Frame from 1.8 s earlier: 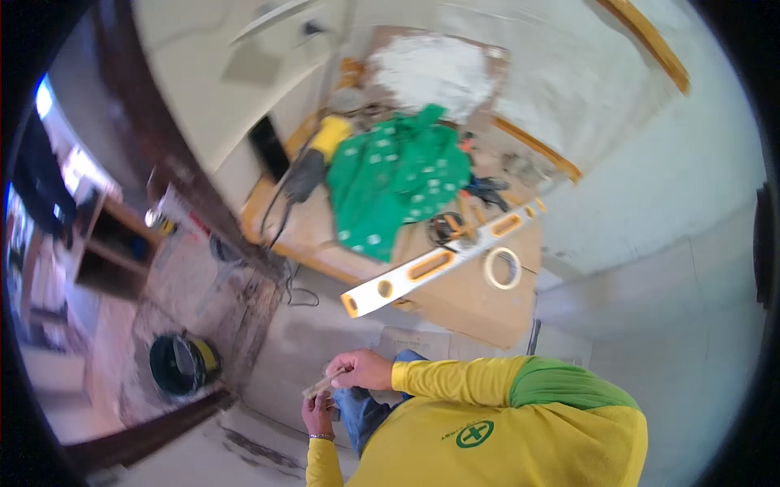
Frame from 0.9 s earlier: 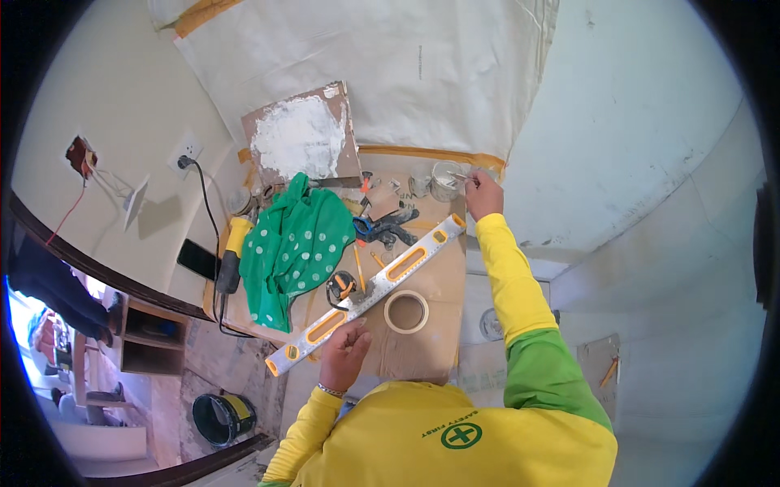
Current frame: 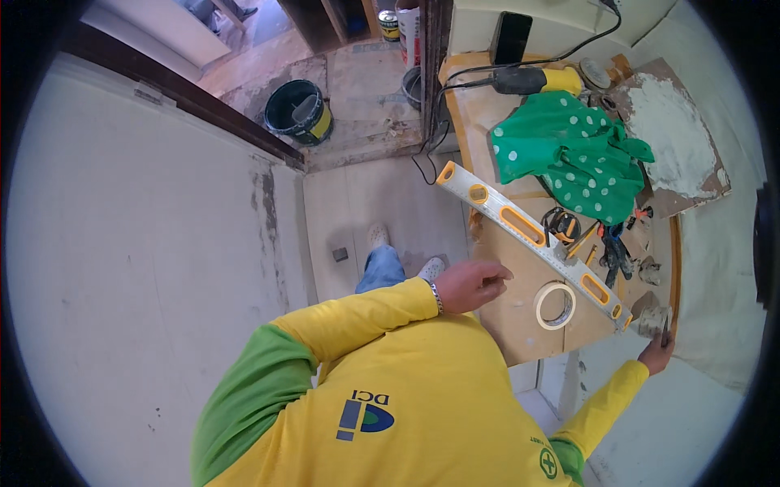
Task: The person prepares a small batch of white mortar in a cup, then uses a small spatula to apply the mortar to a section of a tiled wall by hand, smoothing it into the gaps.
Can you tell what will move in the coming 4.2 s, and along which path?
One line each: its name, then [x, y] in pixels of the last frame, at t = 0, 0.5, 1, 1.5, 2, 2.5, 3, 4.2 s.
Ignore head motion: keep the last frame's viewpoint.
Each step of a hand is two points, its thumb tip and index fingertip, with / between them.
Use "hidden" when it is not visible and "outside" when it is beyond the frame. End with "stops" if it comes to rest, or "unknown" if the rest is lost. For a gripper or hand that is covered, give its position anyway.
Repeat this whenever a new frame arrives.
white plastic mortar cup: [651, 317] [588, 312] [391, 246] [288, 254] [289, 220] [312, 218] [356, 213] [328, 211]
small wooden spatula stick: [665, 326] [614, 331] [418, 254] [285, 253] [293, 211] [314, 215] [356, 201] [379, 209]
left hand: [499, 288]/[505, 276] [528, 333]/[548, 243] [403, 276]/[379, 217] [311, 265]/[274, 229] [309, 235]/[280, 209] [328, 229]/[306, 213] [365, 224]/[359, 210] [367, 219]/[367, 210]
right hand: [661, 330]/[668, 330] [611, 351]/[626, 340] [447, 273]/[447, 257] [292, 248]/[288, 241] [301, 206]/[300, 203] [321, 207]/[319, 206] [359, 193]/[361, 192] [384, 212]/[386, 210]

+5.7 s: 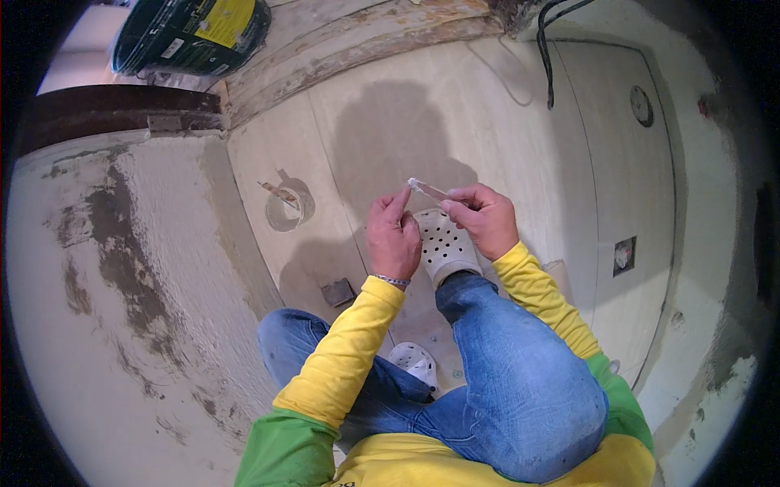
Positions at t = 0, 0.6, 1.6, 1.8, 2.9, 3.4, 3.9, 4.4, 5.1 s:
small wooden spatula stick: [430, 191] [447, 189] [479, 195] [478, 194] [492, 184] [495, 181] [492, 180] [503, 180] [502, 179]
left hand: [406, 212]/[407, 185] [407, 204]/[410, 187] [393, 155]/[399, 139] [389, 158]/[394, 140] [372, 138]/[402, 134] [378, 138]/[402, 129] [404, 180]/[405, 146] [457, 152]/[423, 128] [464, 149]/[434, 117]
right hand: [448, 201]/[449, 196] [458, 198]/[460, 193] [488, 204]/[492, 201] [487, 204]/[491, 200] [505, 192]/[508, 188] [506, 191]/[509, 188] [504, 190]/[507, 186] [515, 184]/[519, 183] [516, 185]/[521, 181]

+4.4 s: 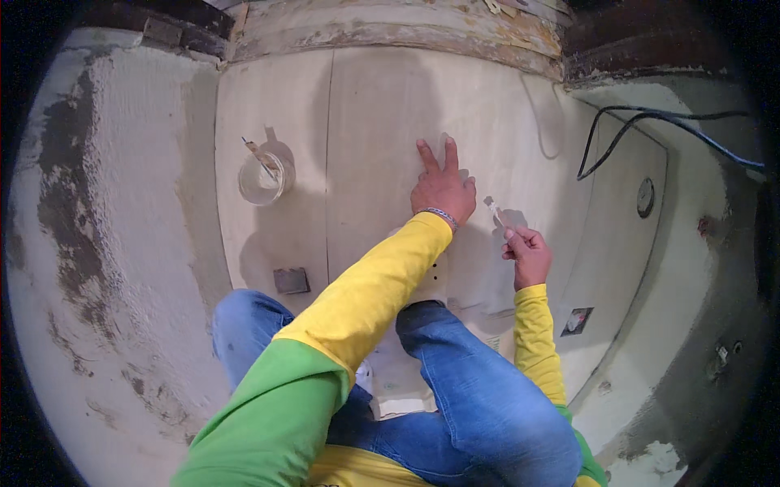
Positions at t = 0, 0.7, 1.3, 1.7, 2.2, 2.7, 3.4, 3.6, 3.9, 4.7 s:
left hand: [470, 178]/[444, 139] [478, 177]/[460, 133] [452, 181]/[424, 142] [470, 178]/[437, 137] [483, 163]/[440, 128] [480, 169]/[449, 129] [457, 177]/[434, 136] [453, 181]/[428, 140] [460, 193]/[437, 149] [476, 168]/[444, 129]

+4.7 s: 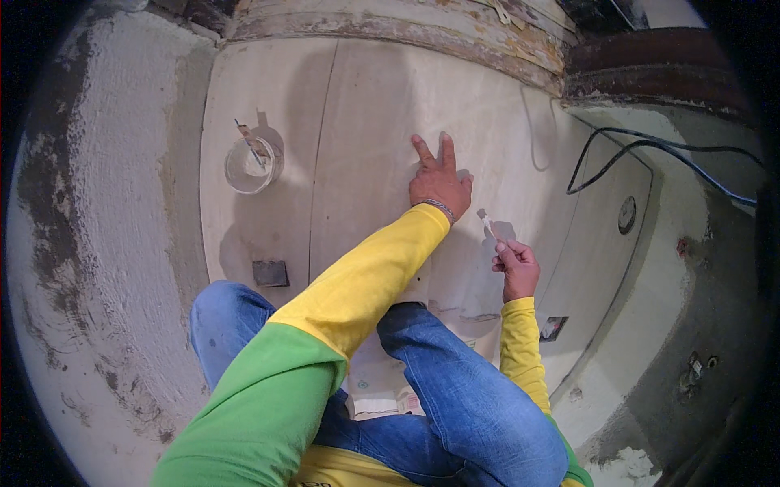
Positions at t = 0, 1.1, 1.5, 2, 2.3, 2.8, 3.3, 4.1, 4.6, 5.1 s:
left hand: [467, 174]/[439, 132] [441, 187]/[420, 144] [454, 178]/[425, 136] [456, 185]/[444, 145] [458, 177]/[440, 136] [466, 190]/[459, 150] [444, 182]/[430, 140] [446, 184]/[433, 140] [468, 182]/[451, 142] [466, 171]/[442, 130]

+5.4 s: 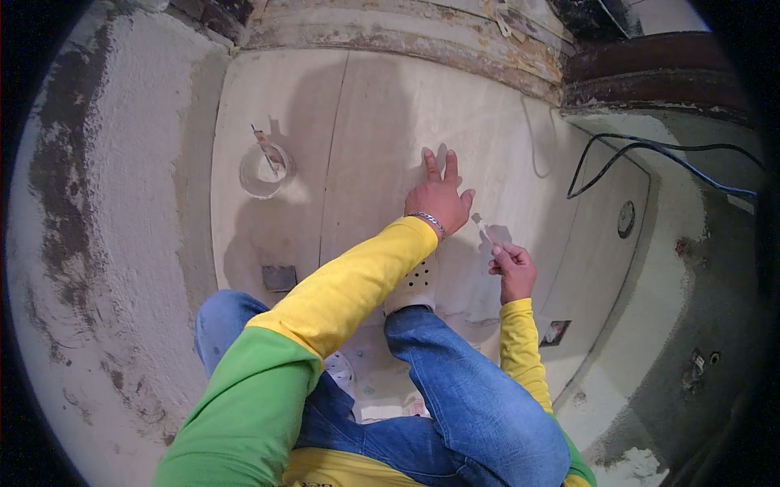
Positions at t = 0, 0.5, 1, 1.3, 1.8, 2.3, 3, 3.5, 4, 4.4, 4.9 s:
small wooden spatula stick: [487, 235] [484, 235] [486, 234] [486, 234] [478, 211] [390, 210] [328, 211] [297, 249] [427, 201] [497, 226] [509, 228]
left hand: [468, 190]/[444, 150] [458, 198]/[450, 158] [467, 185]/[447, 147] [465, 184]/[447, 148] [401, 198]/[401, 172] [388, 239]/[383, 227] [341, 219]/[352, 218] [308, 262]/[323, 259] [423, 212]/[420, 207] [444, 195]/[427, 161] [449, 193]/[430, 159]
right hand: [499, 246]/[501, 244] [495, 245]/[500, 243] [498, 245]/[501, 242] [497, 245]/[501, 241] [492, 224]/[495, 221] [409, 221]/[410, 216] [371, 225]/[374, 222] [408, 189]/[415, 172] [415, 235]/[406, 227] [486, 237]/[483, 236] [496, 241]/[492, 239]

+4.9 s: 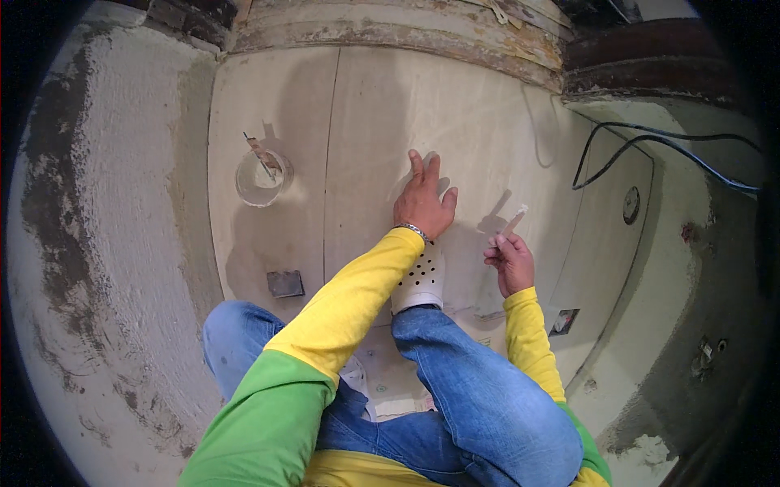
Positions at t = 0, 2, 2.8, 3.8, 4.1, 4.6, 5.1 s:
left hand: [453, 189]/[431, 154] [468, 177]/[440, 135] [473, 182]/[458, 140] [461, 177]/[443, 139] [465, 195]/[457, 158] [460, 178]/[450, 148] [454, 178]/[444, 146]

